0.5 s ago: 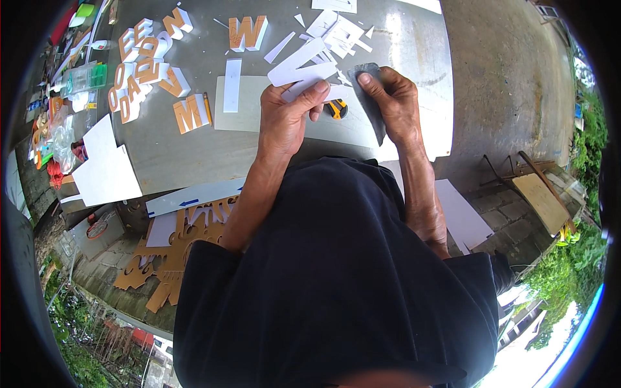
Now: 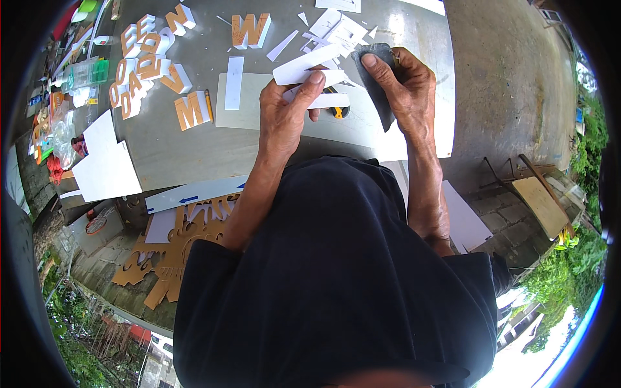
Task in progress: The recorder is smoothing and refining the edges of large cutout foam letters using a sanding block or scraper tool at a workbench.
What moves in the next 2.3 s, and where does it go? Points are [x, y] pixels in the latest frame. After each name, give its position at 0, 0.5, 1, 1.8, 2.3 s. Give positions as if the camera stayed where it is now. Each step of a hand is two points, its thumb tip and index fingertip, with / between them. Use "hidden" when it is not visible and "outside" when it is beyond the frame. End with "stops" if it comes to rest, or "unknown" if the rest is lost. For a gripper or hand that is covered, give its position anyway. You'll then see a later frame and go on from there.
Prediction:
white foam cutout letter: [312, 78] [313, 93] [311, 108] [323, 102] [318, 101]
dark gray sandpaper piece: [376, 81] [383, 73] [394, 73] stops
left hand: [320, 78]/[321, 69] [318, 87]/[321, 80] [296, 100]/[309, 93] [303, 116]/[311, 102] [304, 106]/[305, 97]
right hand: [364, 60]/[370, 66] [371, 60]/[387, 59] [379, 81]/[373, 74] [368, 102]/[365, 89] [357, 111]/[355, 86]

